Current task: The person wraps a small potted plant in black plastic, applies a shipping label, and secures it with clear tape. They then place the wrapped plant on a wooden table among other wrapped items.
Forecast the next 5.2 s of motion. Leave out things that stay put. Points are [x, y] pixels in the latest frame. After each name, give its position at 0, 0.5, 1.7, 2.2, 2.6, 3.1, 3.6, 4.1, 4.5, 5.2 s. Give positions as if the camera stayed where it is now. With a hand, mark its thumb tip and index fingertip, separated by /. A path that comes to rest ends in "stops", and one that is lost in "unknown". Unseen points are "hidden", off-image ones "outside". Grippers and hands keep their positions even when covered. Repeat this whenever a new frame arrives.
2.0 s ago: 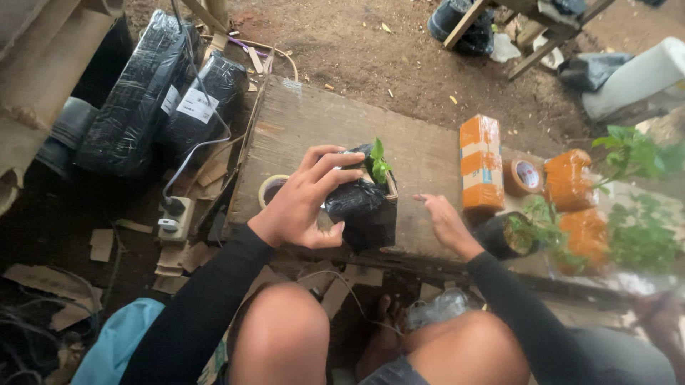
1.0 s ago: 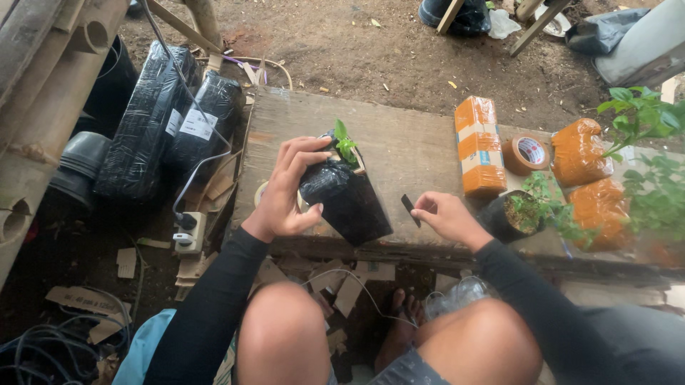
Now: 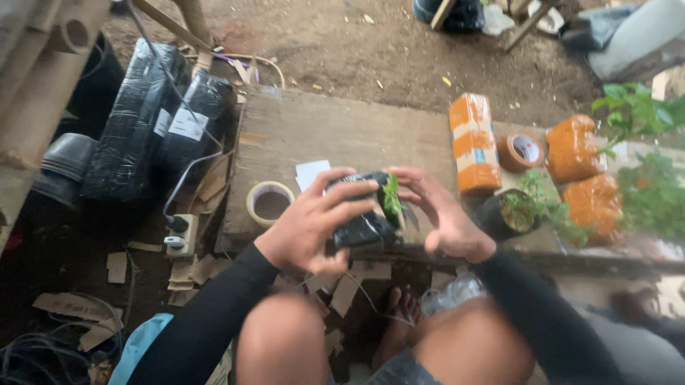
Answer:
black plastic-wrapped plant box: [364, 212] [365, 210] [363, 209] [364, 210] [389, 198] [374, 168] [373, 213] [380, 216] [378, 216] [463, 131]
left hand: [341, 252]/[367, 203] [342, 252]/[367, 201] [341, 251]/[365, 201] [342, 251]/[368, 207] [382, 237]/[400, 165] [379, 138]/[347, 102] [301, 209]/[315, 191] [311, 214]/[321, 192] [309, 215]/[321, 194] [384, 210]/[419, 147]
right hand: [429, 247]/[396, 170] [386, 252]/[385, 190] [385, 247]/[386, 191] [388, 243]/[387, 210] [395, 231]/[405, 169] [366, 236]/[416, 163] [430, 247]/[448, 178] [435, 253]/[458, 179] [435, 254]/[453, 180] [461, 202]/[493, 188]

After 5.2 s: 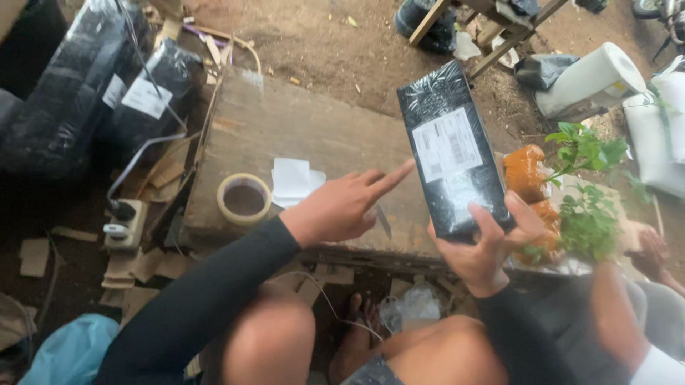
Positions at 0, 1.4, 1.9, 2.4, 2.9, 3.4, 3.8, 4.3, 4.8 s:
black plastic-wrapped plant box: [452, 150] [401, 192] [386, 201] [404, 201] [388, 199] stops
stack of white shipping labels: [295, 182] [295, 182] [295, 182] [295, 182] [295, 182] [295, 182] [295, 182] [295, 182] [301, 209]
left hand: [367, 217]/[412, 160] [405, 242]/[376, 159] [370, 234]/[368, 175] [373, 247]/[403, 233] [357, 277]/[363, 242] [328, 308]/[316, 280] [322, 314]/[312, 281] [296, 202]/[317, 133] [295, 198]/[318, 180]
right hand: [440, 217]/[477, 208] [405, 259]/[440, 171] [387, 238]/[431, 176] [394, 245]/[399, 218] [443, 239]/[445, 212] [415, 245]/[487, 194] [386, 262]/[381, 209] [380, 278]/[391, 266] [384, 291]/[376, 263]

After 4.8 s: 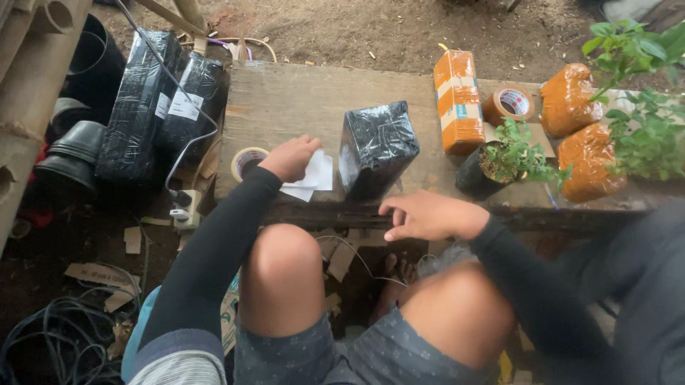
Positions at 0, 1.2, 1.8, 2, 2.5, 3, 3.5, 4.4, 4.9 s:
stack of white shipping labels: [310, 174] [303, 258] [305, 258] [306, 257] [293, 262] [291, 262] [293, 259] [139, 224] outside
single white shipping label: hidden hidden hidden hidden [333, 212] [335, 213] [343, 187] [293, 193] [311, 198]
left hand: [306, 166]/[324, 146] [294, 255]/[310, 239] [295, 262]/[315, 249] [296, 262]/[316, 250] [289, 259]/[305, 233] [286, 259]/[303, 230] [288, 265]/[301, 231] [140, 240]/[138, 223] outside
right hand: [391, 239]/[386, 215] [328, 236]/[321, 239] [332, 261]/[318, 236] [331, 260]/[319, 236] [340, 224]/[333, 214] [339, 221]/[333, 214] [352, 191]/[332, 181] [322, 192]/[316, 176] [339, 199]/[332, 181]

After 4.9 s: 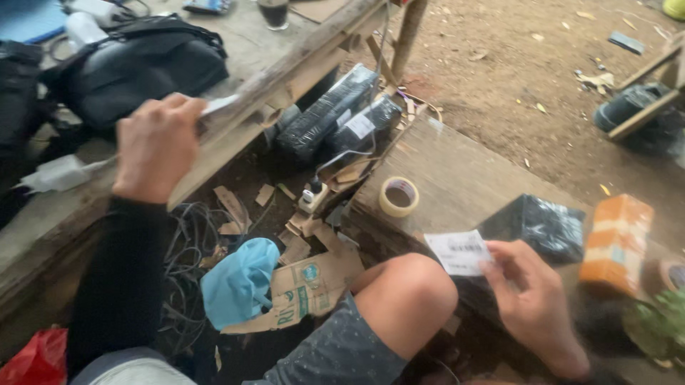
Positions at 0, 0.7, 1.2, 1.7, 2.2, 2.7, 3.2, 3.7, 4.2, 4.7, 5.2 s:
single white shipping label: [458, 252] [455, 280] [479, 294] [483, 248] [498, 256] [470, 257] [494, 253] [497, 256] [494, 257] [492, 258] [490, 264]
left hand: [183, 116]/[194, 111] [407, 251]/[419, 235] [476, 277]/[487, 264] [485, 284]/[504, 259] [478, 279]/[495, 270] [445, 242]/[439, 226] [474, 292]/[482, 274] [467, 291]/[476, 288] [464, 292]/[474, 291] [465, 288]/[474, 285] [458, 292]/[468, 290]
right hand: [484, 268]/[487, 250] [475, 282]/[468, 254] [491, 286]/[490, 277] [504, 266]/[495, 262] [491, 275]/[486, 271] [491, 272]/[507, 240] [497, 285]/[497, 272] [492, 288]/[490, 275] [488, 291]/[488, 277] [487, 290]/[487, 278] [486, 295]/[484, 284]

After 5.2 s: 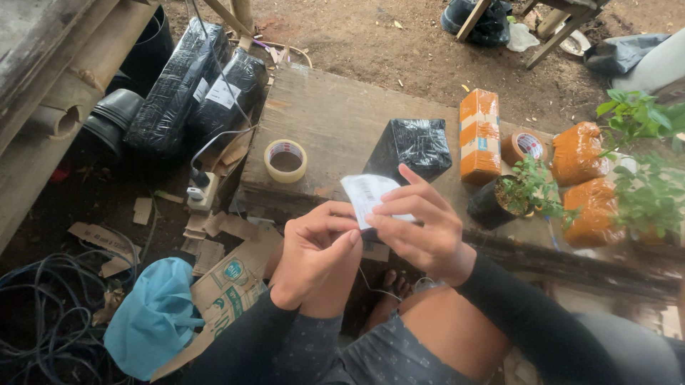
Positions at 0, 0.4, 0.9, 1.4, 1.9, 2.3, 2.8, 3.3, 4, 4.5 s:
single white shipping label: [372, 199] [381, 203] [381, 202] [381, 202] [343, 207] [341, 200] [367, 191] [369, 180] [361, 185] [366, 180]
label backing paper: hidden hidden hidden hidden hidden hidden [321, 197] [270, 233] [200, 283] [200, 283]
left hand: [355, 236]/[363, 230] [355, 235]/[364, 233] [359, 234]/[366, 234] [358, 232]/[363, 236] [355, 226]/[356, 219] [357, 221]/[356, 208] [290, 211]/[293, 208] [206, 248]/[196, 246] [372, 232]/[351, 208] [365, 213]/[358, 187]
right hand: [378, 229]/[371, 221] [375, 232]/[367, 225] [374, 232]/[367, 225] [376, 234]/[367, 228] [362, 234]/[362, 216] [368, 221]/[366, 211] [404, 183]/[397, 183] [415, 175]/[408, 173] [399, 184]/[392, 175] [385, 200]/[388, 175]

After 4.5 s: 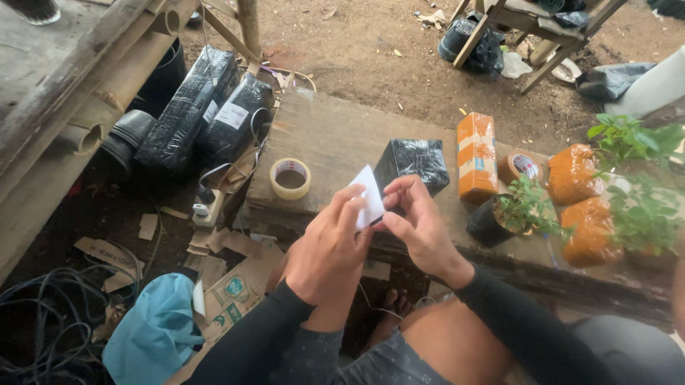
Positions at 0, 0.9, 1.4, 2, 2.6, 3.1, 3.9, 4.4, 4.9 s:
black plastic-wrapped plant box: [413, 167] [413, 167] [419, 181] [359, 191] [368, 186] [367, 192] [376, 187] stops
single white shipping label: [367, 197] [514, 119] [477, 131] [452, 150] [459, 137] [409, 180] [390, 184] [393, 194] [386, 186]
left hand: [367, 228]/[359, 203] [367, 219]/[355, 181] [390, 197]/[407, 168] [330, 186]/[294, 126] [327, 226]/[310, 177] [326, 235]/[321, 190] [372, 172]/[367, 169] [371, 179]/[373, 181] [363, 175]/[364, 174]
right hand: [385, 216]/[388, 192] [474, 174]/[530, 145] [449, 174]/[491, 140] [403, 194]/[444, 161] [415, 179]/[457, 146] [433, 179]/[435, 174] [401, 189]/[405, 162] [406, 198]/[408, 170] [403, 199]/[422, 151]

